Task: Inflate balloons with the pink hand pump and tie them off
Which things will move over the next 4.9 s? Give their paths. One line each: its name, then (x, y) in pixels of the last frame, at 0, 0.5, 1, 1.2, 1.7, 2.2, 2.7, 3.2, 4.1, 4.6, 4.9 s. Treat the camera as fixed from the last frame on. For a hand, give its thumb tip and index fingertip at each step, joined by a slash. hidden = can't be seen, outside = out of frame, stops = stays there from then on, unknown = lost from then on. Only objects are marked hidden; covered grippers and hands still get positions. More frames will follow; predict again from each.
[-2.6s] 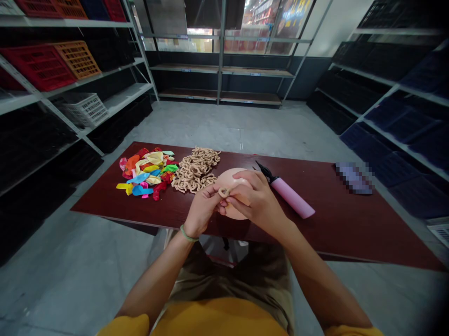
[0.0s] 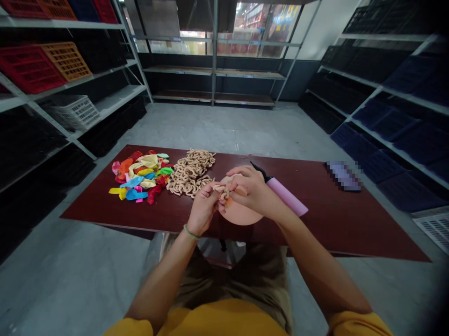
peach balloon: (240, 204) (235, 186) (234, 176) (232, 175) (226, 168) (236, 152) (231, 136) (229, 136) hidden hidden hidden
red balloon with gold print: (156, 190) (156, 190) (156, 190) (156, 190) (156, 190) (156, 190) (156, 190) (156, 190) (150, 192) (175, 178) (208, 181)
beige string piece: (224, 190) (225, 194) (222, 189) (222, 190) (218, 183) (224, 185) (224, 165) hidden hidden hidden hidden
left hand: (223, 188)/(223, 187) (221, 184)/(222, 187) (215, 182)/(215, 183) (215, 182)/(214, 183) (212, 179)/(213, 181) (227, 185)/(227, 187) (225, 165)/(226, 165) (197, 167)/(198, 161) (144, 191)/(147, 187) (161, 178)/(178, 193) (207, 178)/(213, 179)
right hand: (231, 191)/(231, 192) (233, 199)/(235, 201) (238, 197)/(237, 199) (237, 198)/(236, 199) (243, 185)/(249, 181) (238, 178)/(238, 165) (227, 158)/(241, 147) (228, 153)/(246, 135) (155, 189)/(153, 189) (169, 168)/(169, 169) (214, 187)/(212, 187)

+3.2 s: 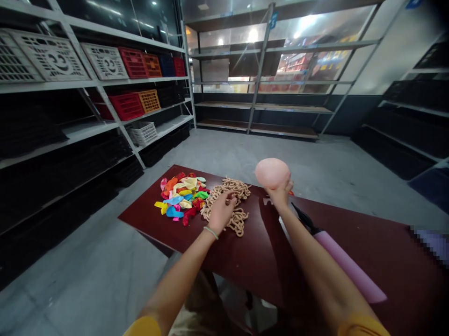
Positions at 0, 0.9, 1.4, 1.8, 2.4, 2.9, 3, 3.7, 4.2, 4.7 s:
peach balloon: (272, 174) hidden hidden hidden hidden (265, 187) (265, 187) (265, 187) hidden hidden
red balloon with gold print: (191, 213) (187, 214) (216, 208) (247, 219) (248, 199) (232, 196) (233, 196) (232, 199) (216, 173) (234, 185)
pink hand pump: (342, 260) (342, 260) (342, 260) (342, 260) (328, 241) (278, 247) (277, 247) (261, 235) (278, 265) (265, 251)
left hand: (236, 199)/(237, 193) (183, 211)/(186, 207) (203, 206)/(214, 223) (246, 214)/(252, 217) (254, 207)/(250, 204) (234, 199)/(235, 197) (235, 199)/(235, 196) (235, 199)/(240, 204) (223, 186)/(227, 193) (240, 201)/(245, 210)
right hand: (266, 187)/(290, 173) (192, 211)/(191, 211) (212, 198)/(211, 198) (253, 226)/(250, 226) (330, 252)/(332, 234) (282, 258)/(276, 233) (281, 257)/(276, 232) (265, 247)/(262, 226) (287, 287)/(285, 257) (269, 266)/(270, 244)

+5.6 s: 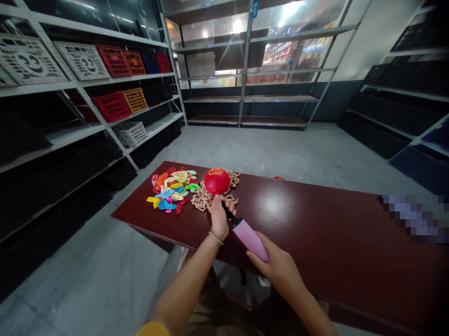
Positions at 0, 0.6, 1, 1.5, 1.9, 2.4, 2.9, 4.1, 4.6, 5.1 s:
red balloon with gold print: (217, 181) (198, 176) (201, 172) (201, 174) (196, 171) (202, 177) (180, 173) (200, 173) (184, 169) (210, 168)
pink hand pump: (248, 237) (255, 245) (254, 241) (251, 240) (257, 248) (249, 235) (263, 250) (250, 239) (267, 257) (248, 235)
left hand: (219, 194)/(223, 201) (210, 188)/(214, 194) (209, 184)/(213, 191) (216, 189)/(219, 195) (206, 182)/(210, 189) (217, 188)/(221, 196) (197, 178)/(200, 185) (213, 189)/(217, 196) (200, 181)/(203, 188) (217, 190)/(221, 197)
right hand: (251, 250)/(252, 231) (260, 258)/(261, 239) (258, 258)/(258, 238) (254, 252)/(255, 236) (263, 264)/(262, 243) (253, 248)/(253, 235) (269, 266)/(267, 245) (253, 252)/(253, 237) (273, 274)/(270, 250) (250, 248)/(250, 233)

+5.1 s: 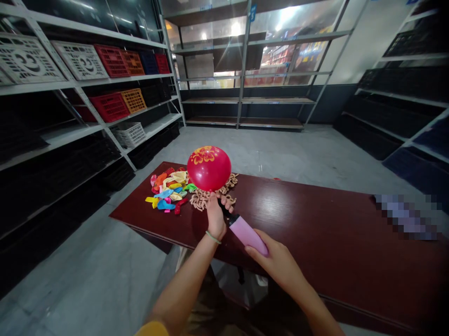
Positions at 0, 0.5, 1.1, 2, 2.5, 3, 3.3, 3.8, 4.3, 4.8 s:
red balloon with gold print: (209, 168) (171, 172) (218, 169) (208, 167) (202, 171) (195, 168) (201, 173) (193, 161) (232, 172) (228, 171)
pink hand pump: (246, 233) (261, 249) (250, 239) (250, 236) (249, 234) (263, 248) (251, 237) (303, 229) (297, 220) (293, 215)
left hand: (215, 190)/(219, 197) (194, 178)/(198, 184) (215, 189)/(219, 196) (210, 185)/(214, 192) (219, 189)/(224, 196) (208, 184)/(213, 190) (223, 192)/(227, 199) (213, 185)/(215, 191) (224, 196)/(228, 205) (220, 193)/(224, 203)
right hand: (247, 246)/(248, 232) (267, 265)/(265, 244) (254, 253)/(253, 236) (254, 252)/(253, 235) (251, 244)/(250, 233) (268, 262)/(263, 244) (255, 247)/(252, 236) (306, 245)/(310, 229) (305, 232)/(307, 216) (290, 219)/(292, 205)

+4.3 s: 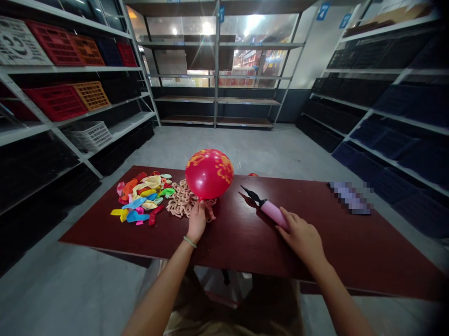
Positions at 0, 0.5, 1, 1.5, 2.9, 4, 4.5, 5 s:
red balloon with gold print: (209, 174) (206, 173) (176, 172) (201, 171) (236, 212) (243, 209) (247, 235) (247, 231)
pink hand pump: (273, 213) (267, 209) (287, 224) stops
beige string piece: hidden hidden hidden (225, 195) (230, 184) (236, 180) (248, 183) (239, 186)
left hand: (203, 199)/(208, 208) (198, 197)/(203, 206) (191, 197)/(195, 206) (196, 198)/(198, 208) (211, 213)/(204, 225) (218, 204)/(217, 204) (229, 195)/(232, 195) (231, 198)/(233, 199)
right hand: (280, 224)/(281, 209) (266, 214)/(268, 200) (213, 206)/(211, 205) (234, 191)/(232, 189) (211, 220)/(211, 211) (222, 202)/(223, 204) (252, 177)/(242, 177) (250, 181)/(247, 181)

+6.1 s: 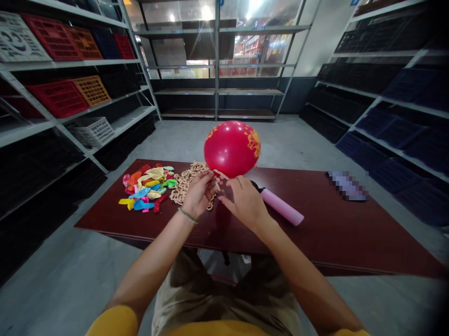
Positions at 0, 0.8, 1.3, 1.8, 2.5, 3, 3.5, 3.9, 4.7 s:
red balloon with gold print: (232, 149) (225, 188) (222, 192) (225, 188) (235, 193) (247, 215) (245, 213) (245, 215) (236, 203)
beige string piece: (220, 175) (234, 185) (232, 190) (229, 187) (225, 188) (222, 199) (224, 197) (221, 196) (220, 191)
left hand: (215, 174)/(213, 174) (216, 191)/(215, 191) (219, 190)/(218, 190) (224, 193)/(227, 194) (230, 195)/(224, 207) (221, 189)/(221, 204) (222, 192)/(222, 206) (220, 194)/(220, 200) (225, 193)/(221, 197)
right hand: (221, 194)/(226, 187) (248, 181)/(249, 182) (244, 184)/(245, 185) (236, 187)/(233, 188) (227, 181)/(225, 185) (236, 181)/(231, 178) (230, 189)/(229, 191) (228, 194)/(228, 197) (227, 195)/(230, 198)

